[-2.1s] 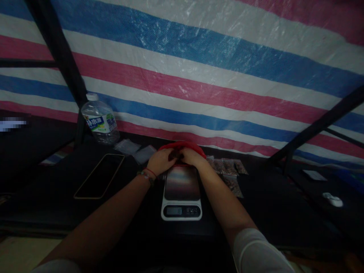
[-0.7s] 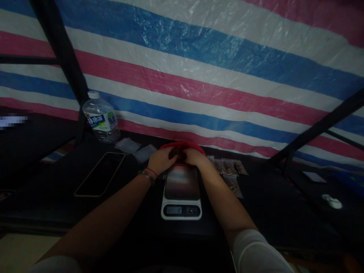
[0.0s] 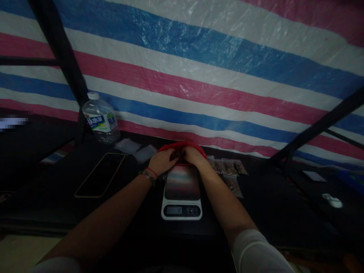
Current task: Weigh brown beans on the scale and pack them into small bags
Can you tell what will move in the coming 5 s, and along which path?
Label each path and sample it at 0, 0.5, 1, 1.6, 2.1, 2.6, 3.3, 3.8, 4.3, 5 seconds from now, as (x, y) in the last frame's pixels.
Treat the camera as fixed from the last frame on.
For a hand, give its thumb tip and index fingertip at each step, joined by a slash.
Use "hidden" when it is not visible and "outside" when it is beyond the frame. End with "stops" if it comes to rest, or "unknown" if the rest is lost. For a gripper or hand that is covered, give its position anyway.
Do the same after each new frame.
small clear measuring cup: (175, 155) (173, 154) (173, 154) (174, 153) (173, 154) (173, 153) (181, 176) stops
left hand: (178, 159)/(175, 153) (177, 157)/(174, 154) (177, 156)/(174, 153) (176, 156)/(175, 152) (177, 156)/(176, 150) (176, 156)/(176, 150) (180, 182)/(185, 172) unknown
right hand: (185, 156)/(181, 156) (177, 153)/(172, 153) (177, 152)/(173, 153) (183, 147)/(176, 146) (177, 149)/(172, 149) (183, 146)/(177, 147) (191, 155)/(182, 156) (189, 152)/(182, 154) (187, 152)/(183, 151) (176, 160)/(174, 160)

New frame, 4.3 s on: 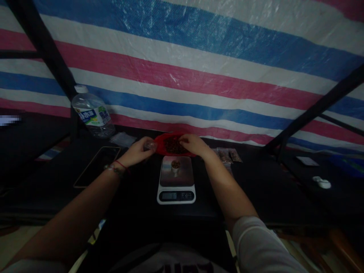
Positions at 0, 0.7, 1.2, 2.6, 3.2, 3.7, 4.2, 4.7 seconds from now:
small clear zip bag: hidden (171, 147) (160, 143) (159, 142) (166, 146) (167, 147) (160, 143) (160, 143)
right hand: (181, 142)/(177, 142) (169, 151)/(168, 151) (180, 172)/(171, 158) (178, 165)/(174, 156) (167, 148)/(163, 151) (173, 145)/(167, 148) (183, 170)/(168, 155) (184, 157)/(179, 152)

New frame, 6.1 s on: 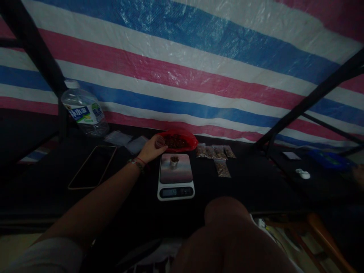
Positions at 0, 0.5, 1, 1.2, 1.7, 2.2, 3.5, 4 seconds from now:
small clear measuring cup: (174, 162) (175, 162) (174, 142) (168, 141) (176, 145) (173, 166) stops

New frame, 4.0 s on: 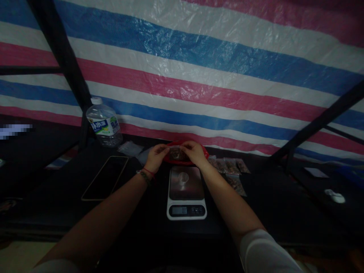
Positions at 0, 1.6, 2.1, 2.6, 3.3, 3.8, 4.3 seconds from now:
small clear zip bag: (176, 152) (189, 145) (253, 178) (252, 182) (250, 187) stops
small clear zip bag: hidden hidden hidden hidden (174, 152) (167, 158) (162, 172)
left hand: (170, 148)/(169, 149) (163, 144)/(166, 146) unknown
right hand: (181, 147)/(180, 148) (197, 137)/(196, 139) (255, 167)/(253, 168) (226, 152)/(224, 146) (176, 153)/(174, 158) (191, 143)/(184, 143) (196, 150)/(195, 147)

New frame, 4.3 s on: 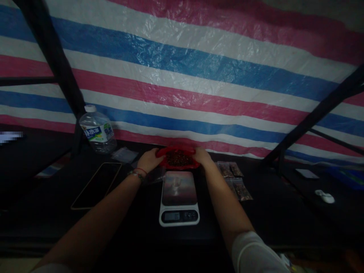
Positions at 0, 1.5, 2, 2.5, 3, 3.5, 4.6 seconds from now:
small clear measuring cup: (176, 184) (176, 184) (175, 183) (174, 155) (172, 159) stops
right hand: (190, 154)/(190, 152) (188, 151)/(188, 141) (176, 165)/(173, 163) (172, 164)/(169, 163) (174, 155)/(170, 152) (180, 155)/(175, 155) (177, 166)/(175, 165)

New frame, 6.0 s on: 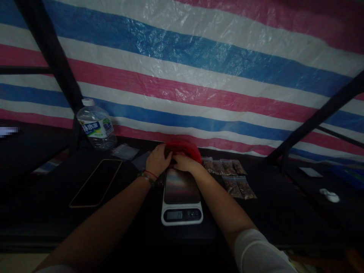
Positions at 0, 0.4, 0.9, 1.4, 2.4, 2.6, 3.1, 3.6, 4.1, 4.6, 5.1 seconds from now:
small clear measuring cup: (168, 153) (169, 154) (171, 155) (172, 156) (171, 156) (171, 155) (184, 176) stops
small clear zip bag: hidden hidden hidden hidden hidden hidden hidden hidden (161, 159) (174, 157) (166, 157)
left hand: (170, 152)/(167, 146) (171, 153)/(169, 146) (172, 157)/(172, 148) (176, 160)/(174, 150) (174, 158)/(173, 154) (175, 158)/(173, 150) (183, 180)/(189, 160) unknown
right hand: (170, 166)/(167, 160) (179, 163)/(177, 159) (180, 161)/(176, 162) (175, 157)/(169, 156) (175, 155)/(171, 155) (179, 149)/(175, 150) (187, 145)/(179, 145) (185, 149)/(180, 148) (174, 157)/(168, 160) (174, 159)/(173, 159) (189, 168)/(178, 159)

